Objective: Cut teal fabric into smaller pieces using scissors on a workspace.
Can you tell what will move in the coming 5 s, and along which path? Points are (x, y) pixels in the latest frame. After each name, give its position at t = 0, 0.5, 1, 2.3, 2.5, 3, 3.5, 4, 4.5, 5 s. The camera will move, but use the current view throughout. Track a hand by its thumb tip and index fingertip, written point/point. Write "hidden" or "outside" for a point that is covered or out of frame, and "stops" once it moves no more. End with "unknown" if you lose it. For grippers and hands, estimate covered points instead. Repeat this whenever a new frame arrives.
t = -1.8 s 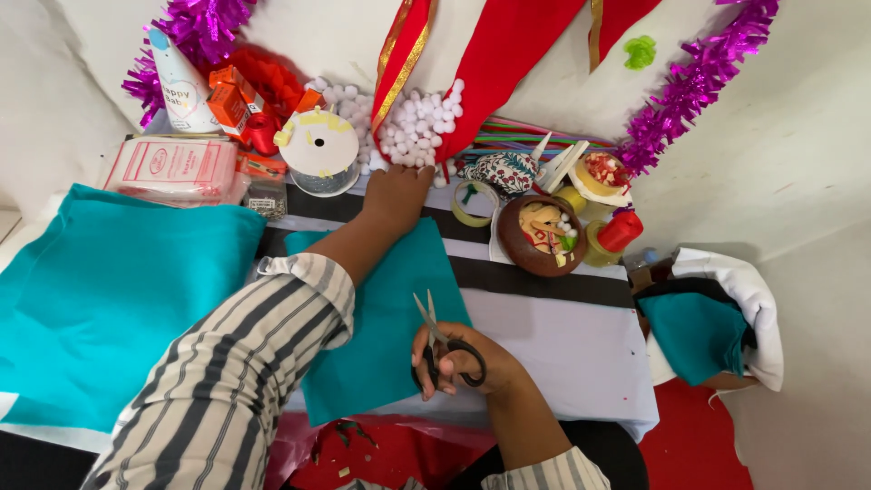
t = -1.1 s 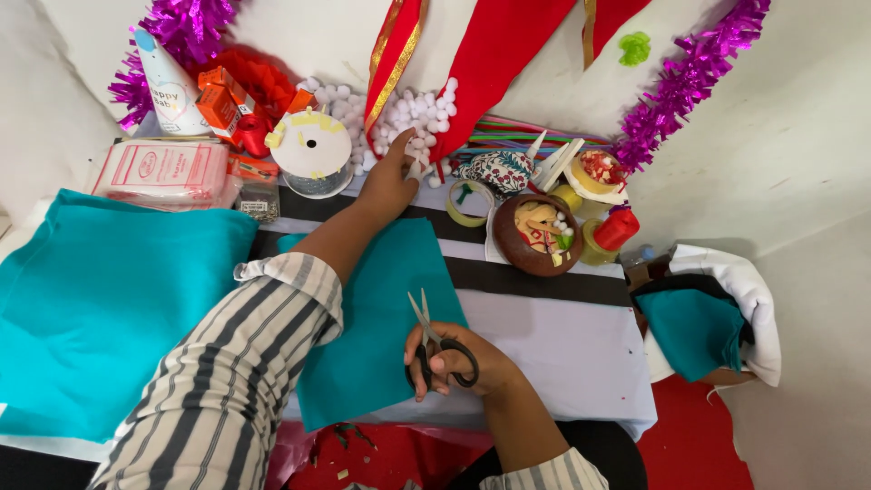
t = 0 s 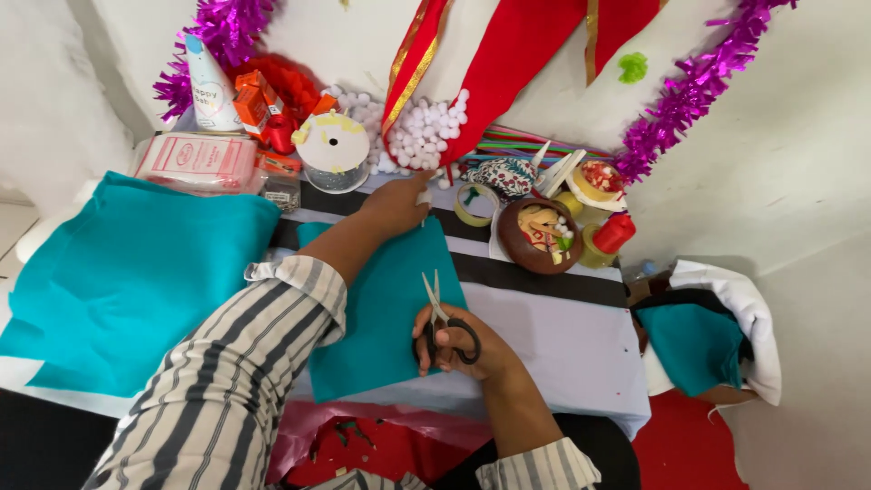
black-handled scissors: (438, 318) (435, 322) (436, 320) (521, 301) (489, 383) (411, 464) (389, 470) (380, 477) (373, 374) (444, 325)
teal fabric piece: (381, 306) (381, 306) (381, 306) (381, 306) (381, 306) (381, 306) (375, 309) (391, 314) (389, 296) (391, 288)
small white glue bottle: (426, 195) hidden hidden (477, 203) stops
left hand: (429, 206)/(432, 171) (437, 184)/(435, 152) (491, 198)/(508, 144) (323, 387)/(350, 343) (298, 380)/(331, 338) (387, 421)/(390, 430) (322, 384)/(347, 411) (327, 398)/(338, 416) (344, 380)/(354, 388) (377, 361)/(346, 288)
right hand: (433, 337)/(411, 330) (426, 341)/(405, 334) (430, 337)/(413, 336) (491, 304)/(497, 289) (459, 399)/(465, 356) (379, 480)/(391, 482) (355, 487)/(369, 483) outside/(362, 483) (353, 378)/(359, 353) (386, 332)/(434, 314)

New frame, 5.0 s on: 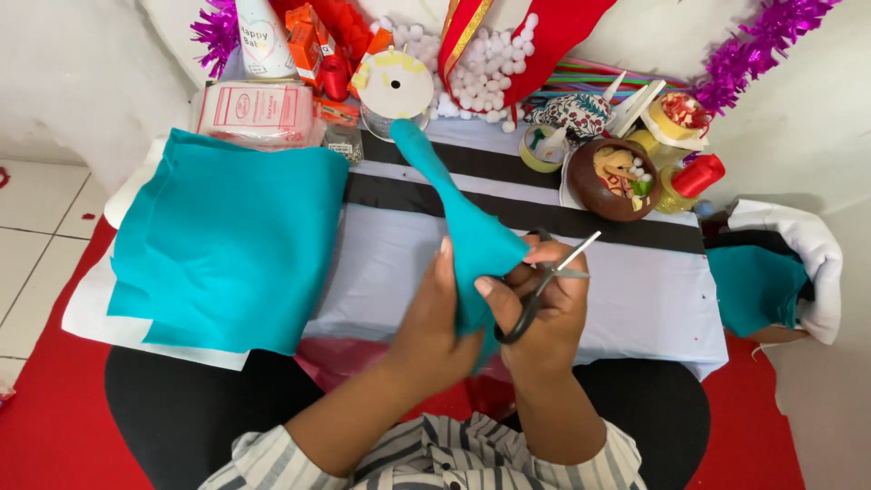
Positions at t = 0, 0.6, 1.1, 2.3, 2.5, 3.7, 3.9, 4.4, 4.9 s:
black-handled scissors: (547, 275) (548, 254) (548, 320) (509, 341) (513, 335) (527, 316) (529, 317) (532, 301) (532, 294)
teal fabric piece: (470, 238) (426, 235) (426, 237) (431, 236) (433, 232) (440, 238) stops
left hand: (480, 312)/(452, 241) (462, 308)/(473, 249) (478, 282)/(491, 225) (482, 298)/(502, 243) (498, 298)/(507, 250) (493, 292)/(521, 260) stops
right hand: (485, 283)/(535, 264) (511, 255)/(537, 234) (522, 329)/(513, 310) (495, 332)/(479, 349) (518, 320)/(480, 341) (521, 300)/(514, 312) (531, 293)/(515, 303) (533, 272)/(516, 277) (524, 270)/(515, 290)

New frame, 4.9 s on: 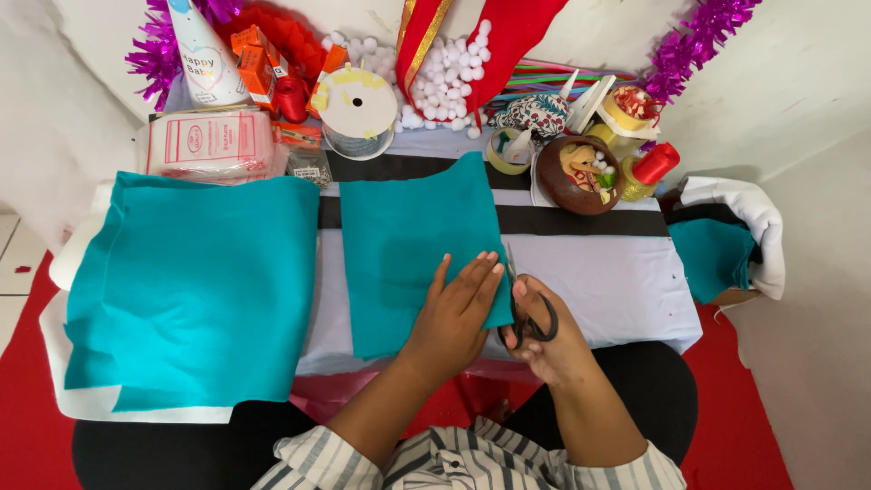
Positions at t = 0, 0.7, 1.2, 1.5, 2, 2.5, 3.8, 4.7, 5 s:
black-handled scissors: (521, 299) (516, 281) (519, 269) (513, 263) (514, 252) (525, 235) (511, 209) (548, 195) (585, 212)
teal fabric piece: (422, 256) (421, 256) (423, 256) (421, 256) (423, 256) (425, 256) (422, 254) (432, 258) (443, 264)
left hand: (486, 300)/(502, 264) (483, 302)/(502, 265) (489, 307)/(510, 270) (486, 304)/(507, 266) (488, 307)/(508, 268) (488, 311)/(513, 275) (481, 313)/(503, 272) (495, 323)/(513, 277) (510, 333)/(518, 294)
right hand: (511, 276)/(504, 296) (504, 262)/(503, 280) (507, 247)/(504, 268) (501, 245)/(503, 262) (501, 233)/(502, 246) (506, 213)/(503, 221) (492, 189)/(499, 206) (542, 175)/(532, 185) (570, 203)/(564, 203)

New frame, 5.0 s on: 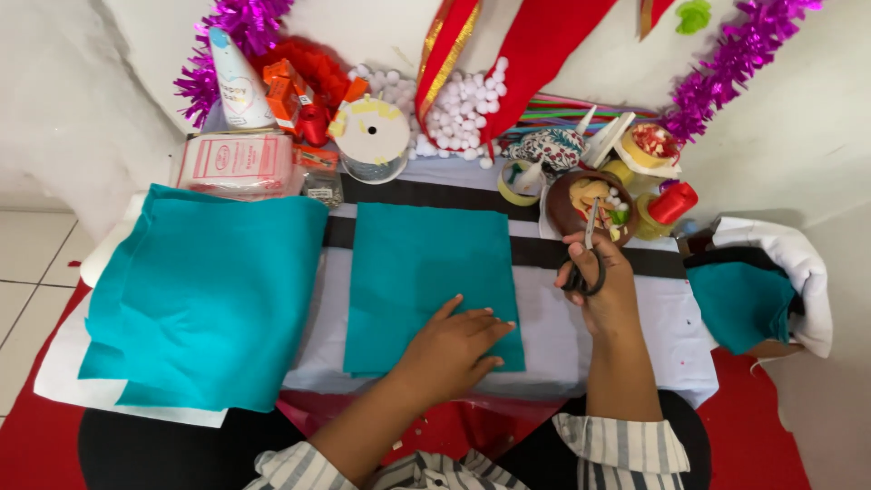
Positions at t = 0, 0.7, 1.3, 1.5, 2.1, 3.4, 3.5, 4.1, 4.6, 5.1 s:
black-handled scissors: (587, 253) (627, 292) (651, 281) (588, 274) (540, 281) (542, 277) (542, 278) (559, 293) stops
teal fabric piece: (433, 286) (433, 286) (433, 286) (433, 286) (433, 286) (433, 286) (433, 286) (433, 286) (444, 289) (452, 291)
teal fabric piece: hidden hidden hidden hidden (270, 243) (195, 214) (195, 234) (190, 291) stops
left hand: (499, 368)/(511, 329) (498, 365)/(494, 359) (496, 356)/(491, 356) (491, 328)/(490, 331) (132, 209)/(191, 189) (146, 247)/(20, 231) (149, 272)/(38, 290) (407, 383)/(426, 341) (382, 357)/(403, 340) (398, 259)/(401, 247)
right hand: (572, 243)/(567, 242) (600, 296)/(601, 280) (618, 287)/(624, 260) (556, 285)/(566, 262) (512, 290)/(527, 261) (517, 284)/(527, 262) (517, 285)/(527, 261) (539, 313)/(562, 283) (536, 315)/(542, 273) (527, 311)/(539, 270)

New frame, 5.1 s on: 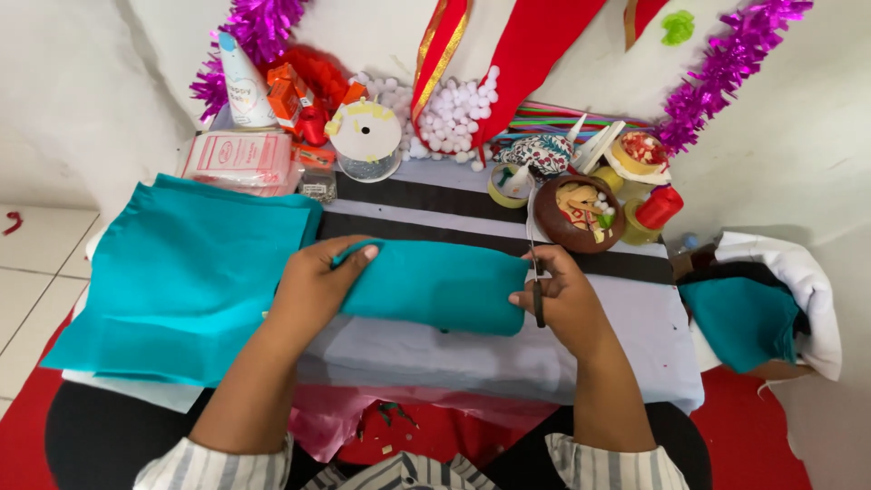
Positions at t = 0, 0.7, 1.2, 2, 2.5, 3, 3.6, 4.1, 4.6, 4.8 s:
black-handled scissors: (536, 283) (557, 259) (559, 259) (562, 262) (548, 262) (551, 275) (483, 282) (535, 270) (566, 273) (534, 258)
teal fabric piece: (433, 286) (425, 273) (436, 275) (446, 269) (424, 307) (417, 294) (399, 335) (408, 328) (411, 292) (423, 268)
left hand: (375, 251)/(379, 241) (353, 250)/(365, 221) (374, 251)/(387, 260) (396, 294)/(363, 213) (369, 281)/(373, 222) (352, 275)/(356, 226) (406, 324)/(422, 265) (401, 338)/(419, 272) (340, 281)/(343, 224) (325, 250)/(306, 210)
right hand: (508, 306)/(520, 266) (521, 264)/(551, 238) (522, 260)/(554, 238) (528, 260)/(559, 235) (520, 279)/(546, 245) (514, 294)/(533, 258) (477, 288)/(462, 281) (494, 293)/(515, 270) (528, 290)/(550, 263) (501, 263)/(530, 245)

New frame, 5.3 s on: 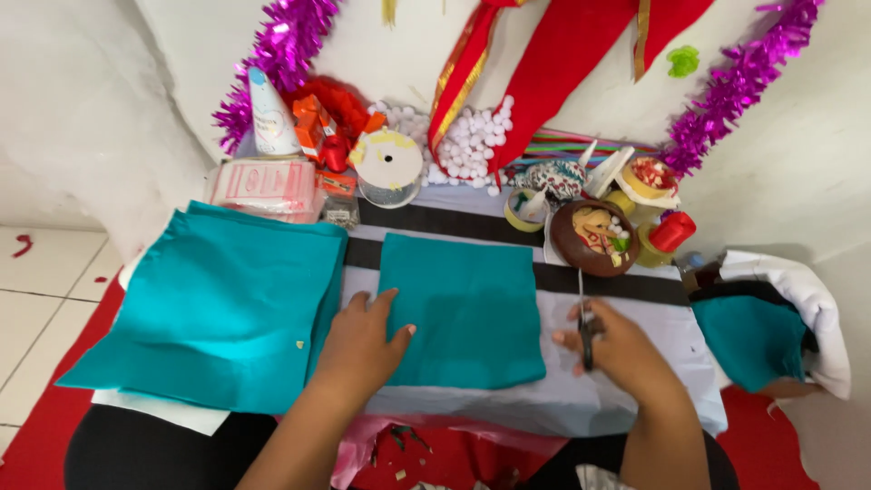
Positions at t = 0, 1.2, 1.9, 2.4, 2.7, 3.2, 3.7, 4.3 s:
black-handled scissors: (585, 324) (549, 325) (548, 374) (493, 471) (484, 471) (481, 460) (491, 455) (489, 455)
teal fabric piece: (460, 310) (460, 310) (436, 311) (441, 322) (440, 323) (443, 332) (450, 331) (452, 334)
left hand: (411, 334)/(394, 295) (488, 409)/(496, 391) (472, 372)/(486, 389) (472, 390)/(466, 437) (475, 388)/(463, 434) (477, 398)/(456, 440) (482, 406)/(464, 436) (482, 406)/(468, 440)
right hand: (552, 339)/(564, 322) (516, 332)/(532, 311) (518, 374)/(528, 349) (468, 484)/(481, 477) (459, 479)/(467, 471) (455, 459)/(466, 466) (463, 451)/(473, 462) (463, 450)/(468, 461)

